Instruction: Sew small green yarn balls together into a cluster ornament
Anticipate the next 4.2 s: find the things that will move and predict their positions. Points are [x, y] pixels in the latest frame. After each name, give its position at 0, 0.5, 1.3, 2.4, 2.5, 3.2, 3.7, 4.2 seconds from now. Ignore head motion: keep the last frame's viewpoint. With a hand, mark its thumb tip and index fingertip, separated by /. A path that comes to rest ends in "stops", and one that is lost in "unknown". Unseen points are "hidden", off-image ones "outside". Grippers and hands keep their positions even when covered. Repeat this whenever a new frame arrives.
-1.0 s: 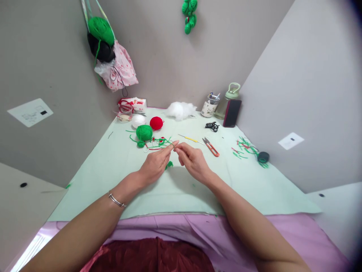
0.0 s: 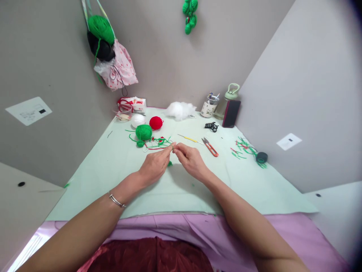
cluster of small green yarn balls: [170, 163] [170, 163] [170, 163] [170, 163] [170, 163] [161, 163] [162, 163] [164, 159]
right hand: [175, 150]/[172, 154] [175, 150]/[175, 156] [174, 149]/[176, 155] [172, 151]/[171, 155] [172, 151]/[171, 155] [177, 145]/[176, 151] [179, 144]/[180, 148] [180, 143]/[181, 147]

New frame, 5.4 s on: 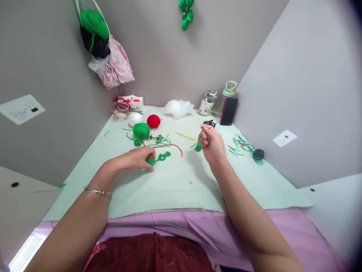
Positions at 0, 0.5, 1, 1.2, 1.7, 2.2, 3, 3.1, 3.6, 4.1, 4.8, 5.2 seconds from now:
cluster of small green yarn balls: [158, 159] [166, 155] [163, 157] [164, 157] [165, 152] [170, 156] [166, 153] [167, 152] [166, 152] [168, 153] [172, 156] [175, 156]
left hand: [153, 168]/[154, 161] [165, 156]/[167, 151] [167, 144]/[166, 146] [167, 144]/[166, 145] [170, 146]/[171, 150] [170, 147]/[171, 151] [170, 147]/[168, 150] [170, 147]/[168, 150] [169, 146]/[167, 149] [171, 148]/[170, 151] [167, 145]/[161, 150] [173, 155]/[173, 158]
right hand: [203, 127]/[204, 128] [192, 131]/[191, 134] [175, 147]/[176, 144] [171, 151]/[170, 147] [176, 144]/[176, 146] [174, 147]/[174, 149] [183, 139]/[180, 141] [182, 141]/[178, 143] [176, 148]/[172, 152] [176, 145]/[174, 149] [175, 145]/[175, 150] [177, 145]/[177, 150]

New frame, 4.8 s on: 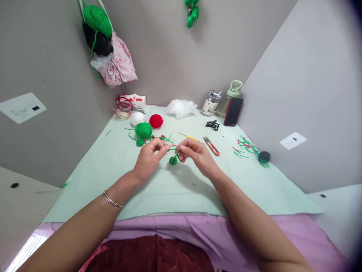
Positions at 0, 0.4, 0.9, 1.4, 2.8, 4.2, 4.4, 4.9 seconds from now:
left hand: [171, 146]/[164, 151] [177, 157]/[176, 160] [172, 148]/[172, 153] [172, 149]/[173, 155] [173, 149]/[174, 157] [174, 148]/[178, 153] stops
right hand: [180, 147]/[179, 152] [182, 146]/[182, 152] [188, 142]/[186, 146] [185, 145]/[182, 147] [182, 145]/[181, 148] [181, 147]/[180, 148] [180, 148]/[178, 149] [178, 149]/[178, 152]

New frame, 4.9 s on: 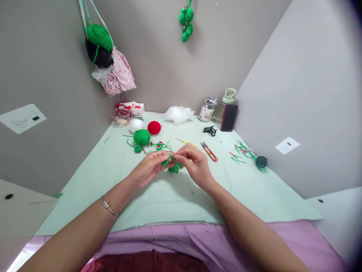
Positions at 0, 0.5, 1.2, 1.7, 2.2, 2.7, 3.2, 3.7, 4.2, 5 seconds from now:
cluster of small green yarn balls: [173, 165] [175, 168] [175, 172] [175, 176] [172, 179] [167, 162] [168, 158] [162, 157] [164, 157] [164, 162]
metal sewing needle: hidden hidden hidden hidden hidden hidden [189, 146] [183, 148] [173, 156] [173, 158]
left hand: [171, 155]/[173, 160] [174, 160]/[171, 165] [174, 161]/[169, 155] [178, 171]/[179, 173] [178, 169]/[175, 174] [172, 161]/[170, 152] [168, 150]/[172, 147] [167, 149]/[169, 145] [164, 146]/[171, 143] [167, 149]/[167, 155]
right hand: [175, 156]/[175, 159] [174, 154]/[169, 156] [172, 160]/[170, 159] [182, 149]/[181, 151] [198, 135]/[200, 139] [207, 131]/[207, 135] [192, 143]/[192, 140] [184, 149]/[184, 150] [176, 155]/[175, 156] [175, 156]/[174, 160]

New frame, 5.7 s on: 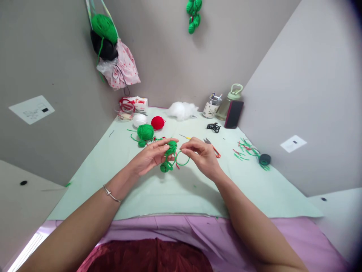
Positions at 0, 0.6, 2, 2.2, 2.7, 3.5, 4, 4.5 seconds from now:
left hand: [171, 146]/[178, 142] [170, 143]/[174, 139] [179, 154]/[179, 153] [177, 153]/[177, 153] [177, 154]/[176, 156] [176, 155]/[176, 152] [174, 150]/[174, 144] [170, 141]/[170, 142]
right hand: [181, 149]/[180, 152] [183, 146]/[181, 147] [180, 150]/[180, 154] [178, 151]/[178, 155] [176, 151]/[177, 157] [205, 131]/[207, 134] [182, 149]/[179, 148] [174, 159]/[173, 163]

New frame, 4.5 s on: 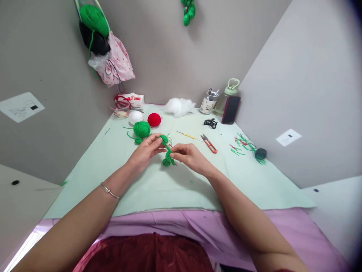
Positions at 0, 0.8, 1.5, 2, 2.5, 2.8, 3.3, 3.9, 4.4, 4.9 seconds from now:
cluster of small green yarn balls: [167, 152] [160, 145] [163, 146] [162, 146] [164, 146] [165, 148] [166, 149] [167, 152] [169, 152] [169, 155]
left hand: [165, 138]/[166, 139] [161, 134]/[161, 139] [164, 136]/[167, 137] [165, 138]/[165, 140] [164, 138]/[170, 137] [164, 139]/[171, 141] [164, 139]/[171, 142] [166, 140]/[170, 146] [172, 146]/[172, 144] [175, 150]/[172, 149]
right hand: [170, 156]/[170, 159] [185, 137]/[186, 137] [174, 148]/[173, 150] [175, 149]/[173, 151] [176, 145]/[175, 148] [175, 145]/[175, 149] [175, 147]/[173, 149] [173, 148]/[174, 150] [174, 148]/[175, 147] [177, 147]/[177, 152]

